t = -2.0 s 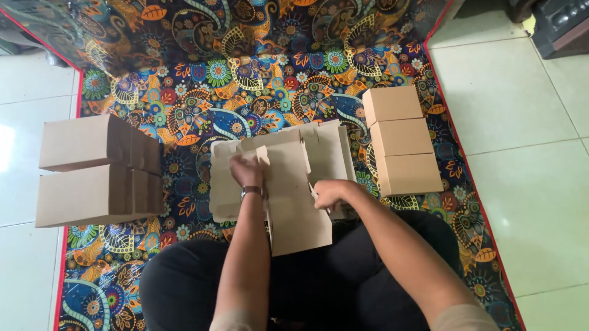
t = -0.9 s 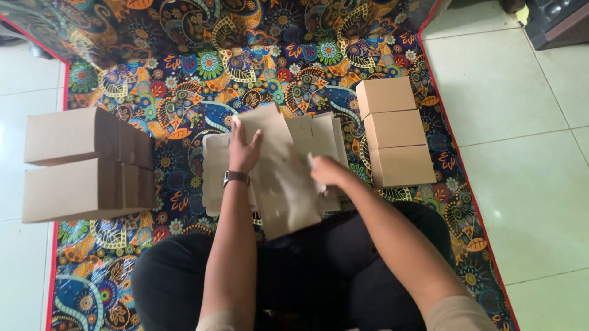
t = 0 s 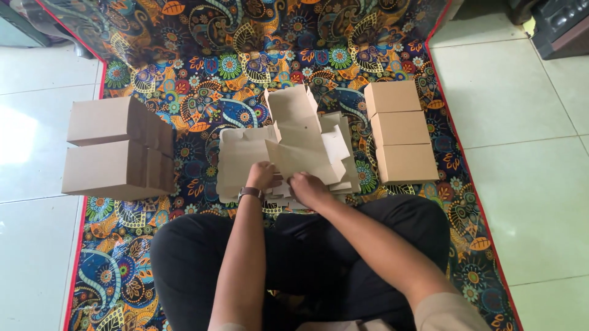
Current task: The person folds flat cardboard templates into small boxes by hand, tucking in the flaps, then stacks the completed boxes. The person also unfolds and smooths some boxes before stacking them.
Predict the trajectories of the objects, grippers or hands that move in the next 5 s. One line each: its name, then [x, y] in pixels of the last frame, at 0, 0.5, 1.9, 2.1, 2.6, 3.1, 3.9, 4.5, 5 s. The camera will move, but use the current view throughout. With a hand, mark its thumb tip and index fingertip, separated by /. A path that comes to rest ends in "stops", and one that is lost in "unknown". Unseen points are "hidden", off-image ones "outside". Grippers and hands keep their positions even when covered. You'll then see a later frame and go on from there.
brown cardboard box template with scalloped lid: [302, 140] [304, 132] [302, 129] [303, 130] [302, 130] [301, 129] [301, 129] [300, 125] [293, 130]
left hand: [278, 167]/[280, 172] [286, 165]/[287, 170] [287, 163]/[288, 166] [287, 162]/[289, 171] [295, 164]/[283, 166] [294, 165]/[287, 169] [293, 172]/[285, 168] [276, 159]/[268, 136] [269, 166]/[266, 146]
right hand: [292, 185]/[295, 188] [296, 166]/[298, 168] [296, 165]/[294, 165] [297, 167]/[294, 164] [300, 173]/[289, 170] [304, 175]/[291, 172] [302, 166]/[296, 162] [331, 133]/[347, 134] [321, 166]/[320, 166]

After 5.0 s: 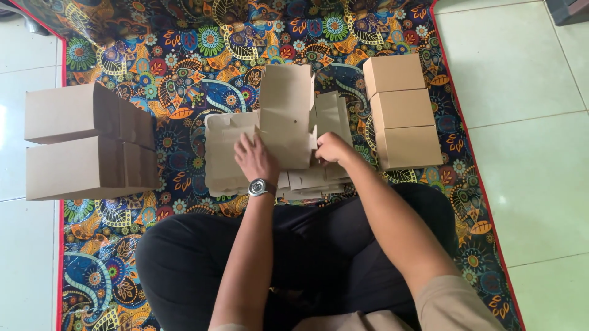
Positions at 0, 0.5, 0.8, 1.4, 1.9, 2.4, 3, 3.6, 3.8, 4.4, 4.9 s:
brown cardboard box template with scalloped lid: [286, 118] [272, 117] [271, 117] [270, 116] [268, 116] [268, 116] [267, 115] [277, 123] [287, 122] [329, 110] [323, 133]
left hand: [261, 159]/[256, 136] [284, 154]/[290, 155] [284, 151]/[288, 151] [288, 155]/[291, 151] [286, 155]/[289, 149] [288, 158]/[292, 151] [288, 159]/[294, 159] [267, 134]/[245, 136] [293, 139]/[268, 124] [295, 132]/[294, 138] [286, 129]/[290, 135]
right hand: [317, 156]/[317, 155] [299, 152]/[300, 148] [295, 152]/[298, 145] [294, 151]/[297, 143] [300, 154]/[299, 148] [300, 156]/[296, 151] [297, 154]/[296, 155] [321, 147]/[323, 144] [302, 124]/[311, 121] [312, 115]/[312, 112] [301, 137]/[309, 125]

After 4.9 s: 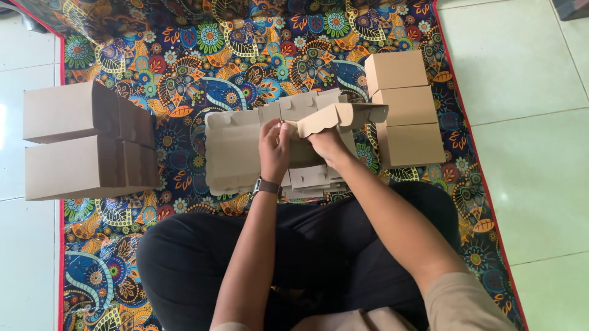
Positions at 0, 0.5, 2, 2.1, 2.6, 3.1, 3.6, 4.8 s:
brown cardboard box template with scalloped lid: [324, 129] [323, 132] [325, 139] [324, 140] [326, 141] [334, 128] [272, 111] [268, 139]
left hand: [286, 125]/[290, 132] [288, 131]/[288, 138] [294, 136]/[285, 118] [295, 137]/[287, 117] [297, 136]/[296, 115] [300, 137]/[297, 119] [265, 144]/[261, 133] [283, 134]/[285, 143]
right hand: [301, 133]/[310, 120] [297, 139]/[311, 119] [301, 130]/[300, 118] [301, 131]/[301, 119] [310, 128]/[307, 121] [298, 131]/[297, 128] [311, 123]/[327, 95] [301, 127]/[302, 128]

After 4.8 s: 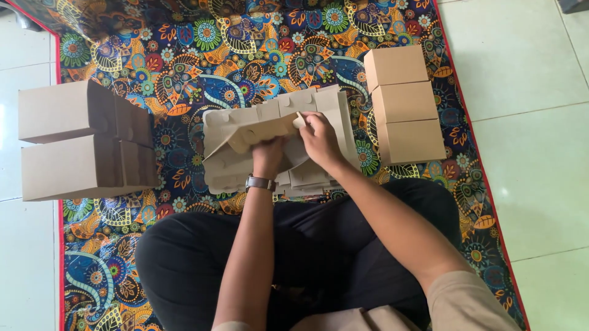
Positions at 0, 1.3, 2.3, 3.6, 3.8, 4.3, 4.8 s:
brown cardboard box template with scalloped lid: [267, 138] [268, 140] [265, 140] [267, 153] [267, 150] [273, 134] [269, 127]
left hand: [282, 132]/[285, 141] [293, 137]/[284, 131] [292, 133]/[294, 134] [278, 141]/[279, 131] [285, 139]/[290, 131] [293, 135]/[304, 133] [298, 129]/[296, 129]
right hand: [300, 125]/[301, 127] [299, 127]/[305, 131] [301, 130]/[305, 134] [293, 133]/[294, 128] [294, 132]/[296, 130] [300, 134]/[305, 113] [300, 128]/[304, 117]

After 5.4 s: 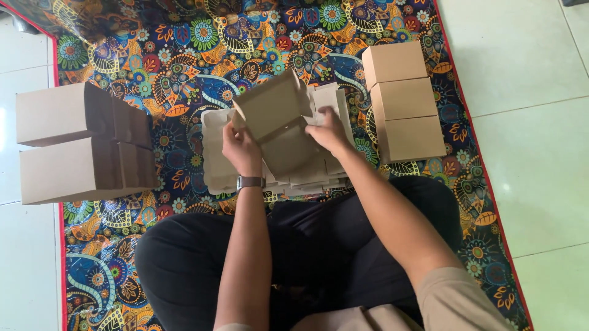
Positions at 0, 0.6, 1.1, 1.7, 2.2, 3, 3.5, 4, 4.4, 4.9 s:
brown cardboard box template with scalloped lid: [279, 124] [305, 124] [302, 124] [300, 124] [300, 124] [304, 123] [308, 125] [311, 123] [313, 124] [315, 128]
left hand: [242, 126]/[240, 121] [288, 120]/[284, 110] [281, 119]/[283, 115] [282, 117]/[282, 118] [287, 118]/[284, 120] [284, 119]/[279, 115] [288, 120]/[280, 108] [286, 118]/[279, 108] [291, 122]/[282, 108] [288, 126]/[284, 110]
right hand: [308, 126]/[320, 112] [301, 109]/[306, 109] [291, 120]/[292, 120] [291, 122]/[293, 126] [290, 120]/[294, 124] [285, 124]/[284, 124] [287, 120]/[286, 122] [291, 116]/[289, 121] [288, 120]/[290, 124] [289, 119]/[286, 128]

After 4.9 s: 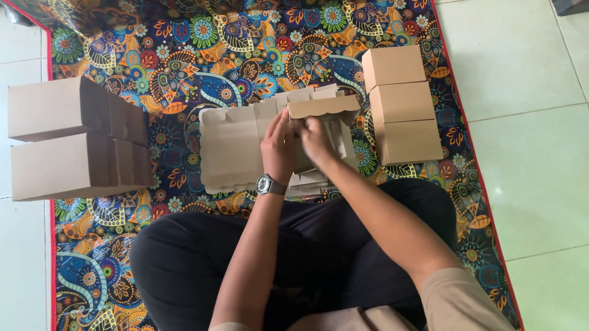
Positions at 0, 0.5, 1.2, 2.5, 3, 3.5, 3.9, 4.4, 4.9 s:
brown cardboard box template with scalloped lid: [318, 129] [284, 136] [275, 132] stops
left hand: [290, 126]/[287, 110] [255, 118]/[250, 108] [289, 117]/[274, 117] [293, 123]/[289, 123] [293, 123]/[289, 125] [287, 123]/[288, 119] [290, 123]/[290, 120] [287, 124]/[287, 119] [292, 125]/[286, 116]
right hand: [291, 119]/[288, 128] [283, 134]/[284, 133] [309, 116]/[309, 110] [297, 118]/[305, 124] [296, 117]/[303, 122] [296, 118]/[301, 119] [298, 121]/[299, 121] [291, 124]/[297, 121] [290, 125]/[298, 125]

